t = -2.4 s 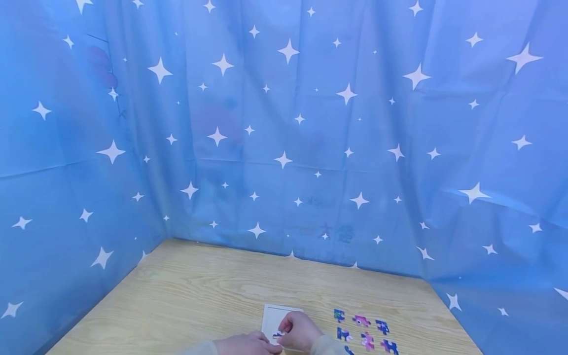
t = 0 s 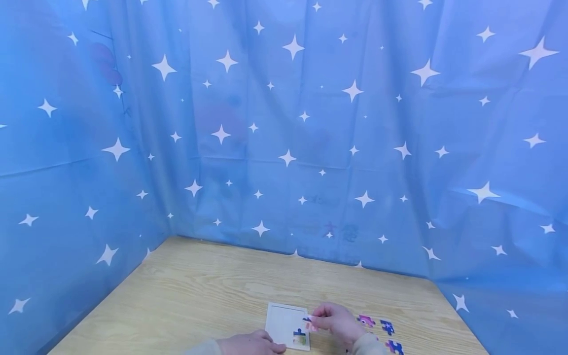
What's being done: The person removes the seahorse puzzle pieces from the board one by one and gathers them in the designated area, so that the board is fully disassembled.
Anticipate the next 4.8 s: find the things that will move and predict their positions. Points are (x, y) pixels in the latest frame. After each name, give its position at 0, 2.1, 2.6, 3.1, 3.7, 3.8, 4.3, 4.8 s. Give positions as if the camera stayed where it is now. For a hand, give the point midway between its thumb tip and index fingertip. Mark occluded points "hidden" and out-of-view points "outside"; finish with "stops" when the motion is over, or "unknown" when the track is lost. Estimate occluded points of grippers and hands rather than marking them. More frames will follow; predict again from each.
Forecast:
right hand: (319, 320) (360, 335) (313, 325) (305, 335) (305, 334) (305, 334) (304, 333) (304, 329)

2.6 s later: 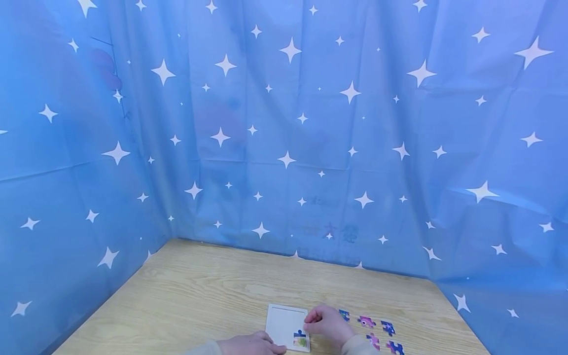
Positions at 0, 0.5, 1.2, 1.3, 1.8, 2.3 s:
right hand: (313, 326) (305, 336) (305, 335) (305, 335) (303, 334) (304, 330)

